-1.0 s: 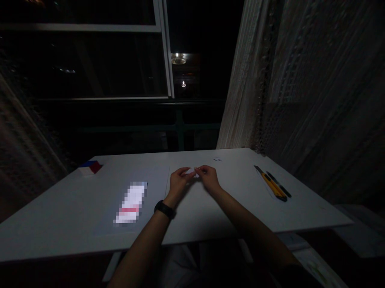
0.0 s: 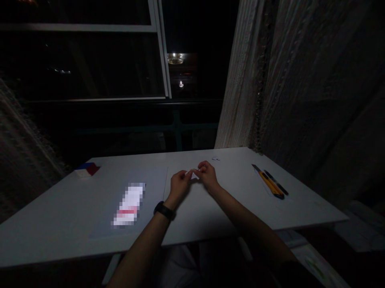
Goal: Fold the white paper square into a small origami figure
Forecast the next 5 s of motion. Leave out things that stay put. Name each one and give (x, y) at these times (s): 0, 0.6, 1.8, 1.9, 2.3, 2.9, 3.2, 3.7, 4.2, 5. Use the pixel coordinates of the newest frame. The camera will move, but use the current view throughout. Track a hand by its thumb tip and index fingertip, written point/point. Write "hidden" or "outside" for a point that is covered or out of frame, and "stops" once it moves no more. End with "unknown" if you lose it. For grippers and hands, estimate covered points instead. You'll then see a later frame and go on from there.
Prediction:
small folded white paper figure: (194, 175) (187, 173) (187, 172) (187, 172) (186, 172) (187, 171) (187, 172) (190, 174) stops
left hand: (192, 172)/(191, 179) (190, 169)/(187, 171) (193, 175)/(186, 167) (193, 175)/(186, 168) (192, 175)/(186, 170) (191, 176)/(187, 170) (190, 176)/(187, 171) (193, 179)/(191, 173) stops
right hand: (193, 170)/(199, 168) (191, 173)/(193, 170) (193, 171)/(194, 172) (192, 171)/(194, 173) (193, 173)/(192, 173) (196, 172)/(191, 174) (196, 174)/(190, 175) (199, 179)/(194, 179) (197, 180)/(194, 181) (193, 175)/(196, 181)

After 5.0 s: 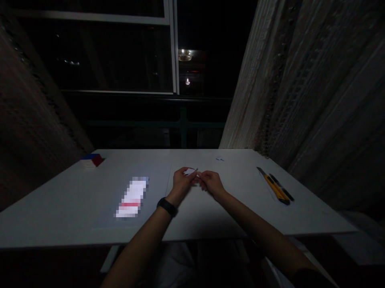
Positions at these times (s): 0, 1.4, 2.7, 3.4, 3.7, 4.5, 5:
small folded white paper figure: (192, 173) (193, 173) (199, 180) (201, 180) (202, 179) (203, 178) (200, 179)
left hand: (200, 172)/(195, 170) (199, 172)/(196, 174) (201, 178)/(199, 179) (202, 178)/(200, 179) stops
right hand: (198, 173)/(200, 179) (197, 176)/(199, 179) (199, 183)/(202, 184) (197, 184)/(203, 185) (199, 181)/(204, 183) (200, 183)/(205, 182) (196, 186)/(198, 184)

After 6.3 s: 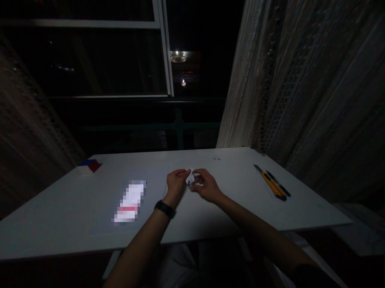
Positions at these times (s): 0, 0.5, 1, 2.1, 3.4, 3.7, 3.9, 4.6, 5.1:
small folded white paper figure: (191, 178) (192, 173) (192, 175) (191, 176) (196, 179) (196, 179) (196, 180) (196, 181) (196, 184)
left hand: (191, 171)/(187, 171) (191, 170)/(186, 169) (196, 174)/(191, 173) (196, 173)/(189, 173) (199, 176)/(195, 177) (201, 182)/(197, 178) (201, 183)/(196, 179) (200, 180)/(196, 182) (201, 181)/(197, 184)
right hand: (192, 187)/(193, 174) (199, 177)/(195, 177) (201, 179)/(195, 181) (198, 179)/(194, 178) (199, 177)/(201, 177) (200, 176)/(201, 177) (199, 178)/(199, 179) (199, 177)/(198, 178) (197, 177)/(201, 173)

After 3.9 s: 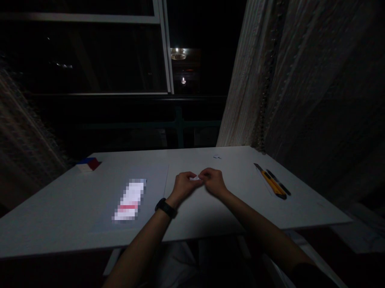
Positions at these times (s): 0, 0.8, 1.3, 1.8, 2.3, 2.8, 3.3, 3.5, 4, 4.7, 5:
left hand: (202, 182)/(196, 178) (201, 179)/(196, 181) (202, 180)/(197, 183) (201, 179)/(197, 181) (202, 181)/(198, 180) (198, 174)/(197, 182) (198, 175)/(197, 181) (201, 177)/(198, 182) (199, 177)/(195, 174) stops
right hand: (200, 176)/(200, 178) (199, 176)/(199, 176) (198, 175)/(201, 171) (199, 174)/(202, 170) (199, 175)/(200, 172) (200, 175)/(200, 172) (201, 177)/(201, 172) (201, 177)/(201, 171) (200, 177)/(202, 169) (199, 177)/(201, 175) (197, 177)/(200, 177)

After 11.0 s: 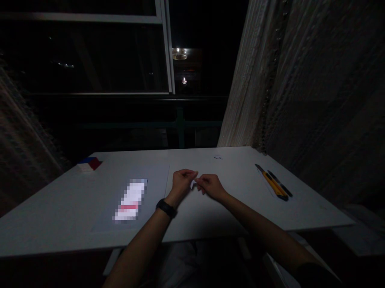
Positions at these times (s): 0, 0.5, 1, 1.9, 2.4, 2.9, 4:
left hand: (198, 173)/(196, 175) (198, 173)/(196, 175) (200, 174)/(199, 179) (205, 184)/(198, 186) (203, 181)/(201, 185) (200, 179)/(199, 180) (199, 174)/(196, 175)
right hand: (196, 179)/(199, 188) (195, 181)/(198, 184) (199, 177)/(203, 180) (198, 176)/(200, 180) (200, 176)/(198, 176) (200, 179)/(195, 176) (200, 174)/(200, 175)

